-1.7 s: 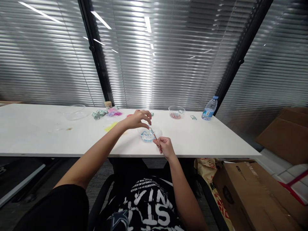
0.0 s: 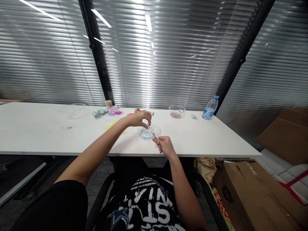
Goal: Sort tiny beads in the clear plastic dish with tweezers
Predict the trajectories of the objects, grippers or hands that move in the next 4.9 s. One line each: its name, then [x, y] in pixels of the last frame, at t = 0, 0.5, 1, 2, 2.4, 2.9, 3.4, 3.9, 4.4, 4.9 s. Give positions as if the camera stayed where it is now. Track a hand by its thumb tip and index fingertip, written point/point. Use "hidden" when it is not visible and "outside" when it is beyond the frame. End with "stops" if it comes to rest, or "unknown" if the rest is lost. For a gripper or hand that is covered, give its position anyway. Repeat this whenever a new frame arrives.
rose-gold scissors: [155, 136] [160, 132] [161, 131] [160, 131] [157, 133] [156, 135] [157, 133] [157, 133] [156, 135] [156, 136]
left hand: [150, 128]/[149, 127] [147, 124]/[150, 124] [148, 128]/[151, 128] [148, 121]/[150, 121] [148, 121]/[149, 120] [150, 124]/[150, 123] [149, 119]/[148, 120] [150, 119]/[149, 119] [149, 123]/[153, 117] [150, 126]/[156, 120]
right hand: [153, 138]/[160, 145] [158, 135]/[162, 142] [159, 134]/[163, 141] [158, 134]/[162, 142] [156, 136]/[161, 144] [154, 138]/[161, 145] [156, 136]/[162, 144] [156, 137]/[162, 144] [154, 138]/[161, 146] [154, 139]/[161, 146]

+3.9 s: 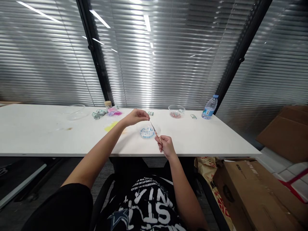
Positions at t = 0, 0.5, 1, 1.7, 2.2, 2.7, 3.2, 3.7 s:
rose-gold scissors: [156, 133] [155, 136] [155, 136] [156, 136] [155, 136] [155, 134] [157, 132] [166, 121]
left hand: [149, 119]/[149, 119] [148, 123]/[152, 118] [149, 127]/[155, 121] [150, 128]/[156, 121] [150, 128]/[155, 121] [150, 127]/[154, 123] [148, 119]/[148, 120] [150, 120]/[150, 123]
right hand: [155, 137]/[161, 144] [154, 139]/[161, 146] [154, 139]/[161, 146] [154, 138]/[160, 146] [153, 138]/[161, 145] [153, 137]/[160, 144] [156, 135]/[161, 144] [164, 123]/[168, 131]

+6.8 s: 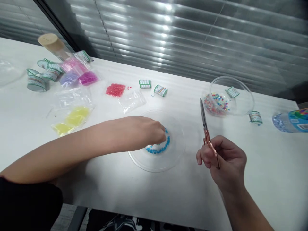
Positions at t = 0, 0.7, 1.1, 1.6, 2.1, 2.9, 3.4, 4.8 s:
rose-gold scissors: [207, 133] [194, 161] [191, 162] [189, 160] [188, 158] [192, 149] [197, 142] [197, 140]
left hand: [157, 135]/[150, 142] [165, 129]/[170, 135] [168, 137]/[173, 140] [169, 138]/[176, 142] [169, 136]/[174, 140] [160, 122]/[165, 128] [162, 122]/[162, 130] [160, 140]/[158, 150]
right hand: [202, 149]/[209, 153] [219, 201]/[207, 177] [215, 196]/[204, 177] [201, 185]/[203, 176] [196, 179]/[202, 174] [194, 161]/[205, 167] [200, 156]/[208, 164] [197, 152]/[205, 159]

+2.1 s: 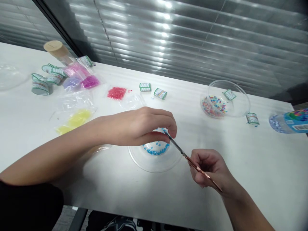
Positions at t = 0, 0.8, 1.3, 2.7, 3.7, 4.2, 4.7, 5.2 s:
rose-gold scissors: [188, 158] [192, 150] [196, 143] [196, 141] [196, 140] [197, 141] [194, 154] [187, 159]
tiny blue bead piece: hidden hidden hidden hidden hidden hidden [163, 124] [164, 135]
left hand: [169, 137]/[174, 141] [160, 124]/[165, 129] [162, 124]/[163, 131] [160, 141]/[158, 151] [157, 141]/[158, 150] [167, 122]/[172, 128] [160, 128]/[166, 128] [166, 139]/[173, 141]
right hand: [195, 178]/[201, 174] [193, 162]/[204, 168] [199, 156]/[207, 164] [196, 152]/[205, 160] [197, 152]/[207, 160] [198, 152]/[205, 160] [202, 169]/[206, 169] [193, 177]/[203, 175]

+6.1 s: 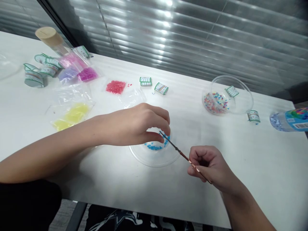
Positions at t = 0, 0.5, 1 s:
rose-gold scissors: [183, 155] [189, 148] [202, 136]
left hand: [164, 137]/[171, 141] [157, 121]/[164, 125] [155, 133]/[162, 145]
right hand: [182, 171]/[198, 171] [189, 163]/[207, 167] [202, 147]/[210, 157]

